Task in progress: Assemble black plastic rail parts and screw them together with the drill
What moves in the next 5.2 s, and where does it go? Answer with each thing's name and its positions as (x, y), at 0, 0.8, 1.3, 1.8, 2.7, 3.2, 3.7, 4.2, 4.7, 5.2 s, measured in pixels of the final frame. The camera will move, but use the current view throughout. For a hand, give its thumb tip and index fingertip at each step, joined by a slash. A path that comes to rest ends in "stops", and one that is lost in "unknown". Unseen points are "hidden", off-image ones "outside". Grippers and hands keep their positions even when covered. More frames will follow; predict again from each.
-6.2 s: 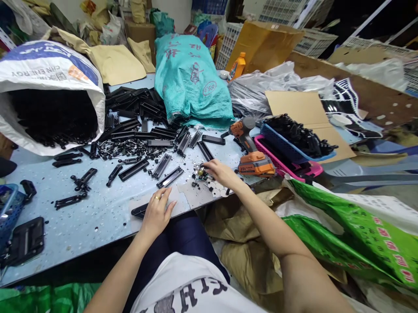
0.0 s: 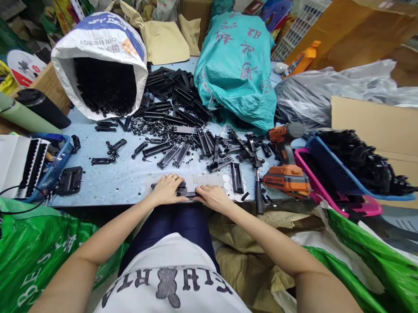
black plastic channel rail: (170, 185) (167, 187) (174, 185) (173, 184) (172, 185) (177, 186) (178, 184) (180, 235) (162, 162) (160, 159)
black plastic channel rail: hidden hidden hidden hidden hidden hidden hidden hidden (169, 146) (168, 184)
flat black plastic strip: (195, 194) (191, 191) (195, 190) (195, 190) (190, 192) (194, 189) (194, 188) (193, 235) hidden hidden
left hand: (188, 201)/(184, 183) (184, 197)/(179, 186) (193, 155)/(194, 157) (153, 179)/(154, 181) (157, 182)/(158, 179) (189, 194)/(185, 183) (183, 192)/(178, 183) (163, 242)/(184, 212) (175, 170)/(175, 162) (123, 145)/(122, 141)
right hand: (194, 198)/(199, 193) (193, 194)/(194, 189) (200, 171)/(197, 167) (198, 161)/(196, 158) (188, 181)/(187, 185) (192, 194)/(187, 182) (192, 194)/(198, 184) (187, 206)/(171, 196) (170, 151)/(172, 143) (172, 188)/(168, 179)

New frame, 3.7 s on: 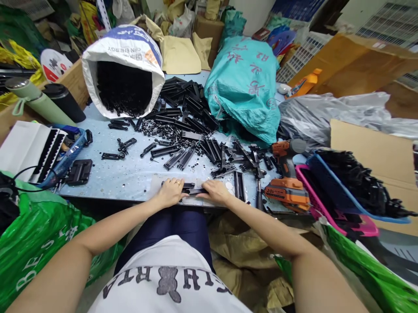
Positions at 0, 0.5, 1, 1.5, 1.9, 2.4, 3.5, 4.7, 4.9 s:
black plastic channel rail: (183, 186) (190, 230) (170, 163) (168, 160) hidden hidden hidden hidden hidden
black plastic channel rail: hidden hidden (182, 147) (175, 184) (179, 174) (178, 179) (171, 186) (179, 181) (178, 181)
flat black plastic strip: (199, 191) (205, 228) hidden hidden hidden hidden hidden hidden hidden
flat black plastic strip: hidden hidden hidden hidden hidden hidden (195, 192) (203, 189) (203, 189)
thin black link arm: (128, 143) (128, 143) (128, 143) (130, 140) (168, 166) (168, 169) hidden (170, 191) (169, 191)
left hand: (188, 194)/(183, 185) (177, 232)/(194, 209) (181, 172)/(182, 165) (135, 143)/(135, 139) (167, 169)/(169, 160) (168, 173)/(172, 164) (188, 199)/(185, 183) (176, 165)/(175, 166) (162, 176)/(161, 177)
right hand: (196, 197)/(202, 188) (197, 204)/(182, 194) (182, 153)/(185, 145) (178, 189)/(174, 180) (177, 167)/(174, 156) (175, 179)/(172, 165) (193, 195)/(197, 191) (204, 152)/(204, 155) (204, 160)/(203, 158)

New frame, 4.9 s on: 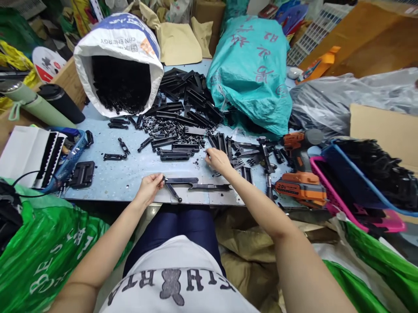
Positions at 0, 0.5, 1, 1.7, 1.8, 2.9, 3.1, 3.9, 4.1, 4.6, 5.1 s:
black plastic channel rail: (182, 181) (182, 182) (180, 181) (200, 254) (199, 239) (172, 163) stops
black plastic channel rail: hidden hidden hidden hidden hidden (182, 181) (183, 175) (192, 182) (193, 182) (192, 180) (194, 169)
flat black plastic strip: (210, 187) (210, 187) (202, 186) (222, 267) (221, 245) hidden hidden hidden hidden hidden hidden
thin black link arm: (115, 156) (115, 156) (115, 156) (115, 156) (115, 156) (114, 160) (125, 162) (178, 175) (178, 172) (179, 170) (181, 237)
left hand: (165, 176)/(164, 177) (168, 177)/(170, 173) (171, 181)/(171, 173) (181, 238)/(198, 232) (181, 239)/(202, 217) (118, 162)/(118, 155) (153, 173)/(158, 162) (178, 179)/(181, 170) (177, 176)/(181, 168) (178, 174)/(181, 164) (186, 186)/(189, 194)
right hand: (208, 156)/(207, 154) (200, 172)/(199, 170) (199, 187)/(195, 179) (194, 221)/(185, 217) (187, 199)/(174, 197) (177, 186)/(171, 174) (181, 178)/(177, 168) (188, 177)/(183, 166) (189, 175)/(186, 163) (190, 174)/(187, 159) (189, 176)/(192, 160)

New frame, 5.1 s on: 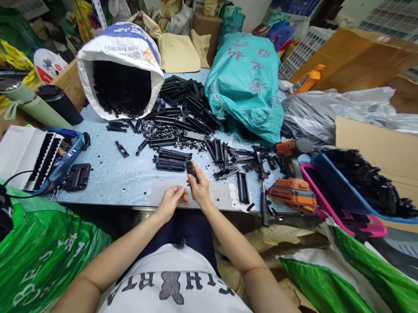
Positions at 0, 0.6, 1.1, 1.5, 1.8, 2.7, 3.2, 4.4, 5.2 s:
black plastic channel rail: (193, 175) (203, 199) (199, 196) (192, 190) (193, 192) (186, 189) (174, 190) stops
thin black link arm: (121, 149) (121, 149) (122, 150) (154, 166) (183, 182) (176, 183) hidden hidden hidden
left hand: (184, 192)/(187, 200) (167, 194)/(168, 191) (126, 149)/(119, 147) (155, 182)/(163, 180) (182, 185)/(187, 179) (180, 187)/(180, 171) (177, 190)/(183, 184) (191, 207)/(190, 188) (191, 203)/(189, 189)
right hand: (188, 182)/(191, 166) (196, 204)/(197, 191) (193, 200)/(193, 188) (190, 182)/(185, 179) (193, 181)/(188, 174) (194, 174)/(193, 162) (242, 143)/(242, 141) (194, 201)/(197, 196) (199, 198)/(199, 192)

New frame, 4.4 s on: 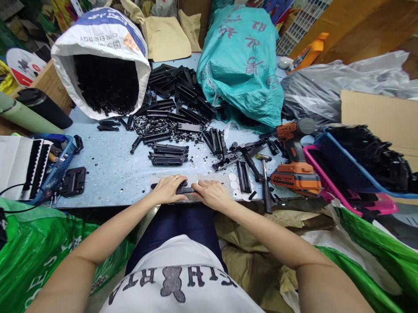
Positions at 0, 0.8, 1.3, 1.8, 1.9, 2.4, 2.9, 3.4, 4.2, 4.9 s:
black plastic channel rail: (170, 185) (170, 187) (169, 187) (169, 186) (172, 185) (177, 182) (177, 182) (177, 184) (196, 233) (167, 165)
flat black plastic strip: (193, 190) (193, 191) (193, 188) (193, 188) (196, 187) (205, 185) (205, 185) (202, 186) (211, 237) hidden
left hand: (189, 201)/(187, 182) (189, 197)/(186, 183) (183, 194)/(183, 182) (187, 195)/(185, 181) (190, 185)/(189, 170) (172, 140)/(176, 138) (152, 183)/(158, 182) (162, 185)/(165, 181) (178, 215)/(181, 216) (177, 171)/(177, 161)
right hand: (192, 195)/(196, 190) (197, 191)/(198, 185) (200, 189)/(197, 185) (195, 190)/(197, 184) (196, 190)/(199, 185) (201, 146)/(197, 144) (195, 160)/(198, 159) (194, 179)/(192, 178) (209, 219)/(206, 217) (189, 133)/(187, 124)

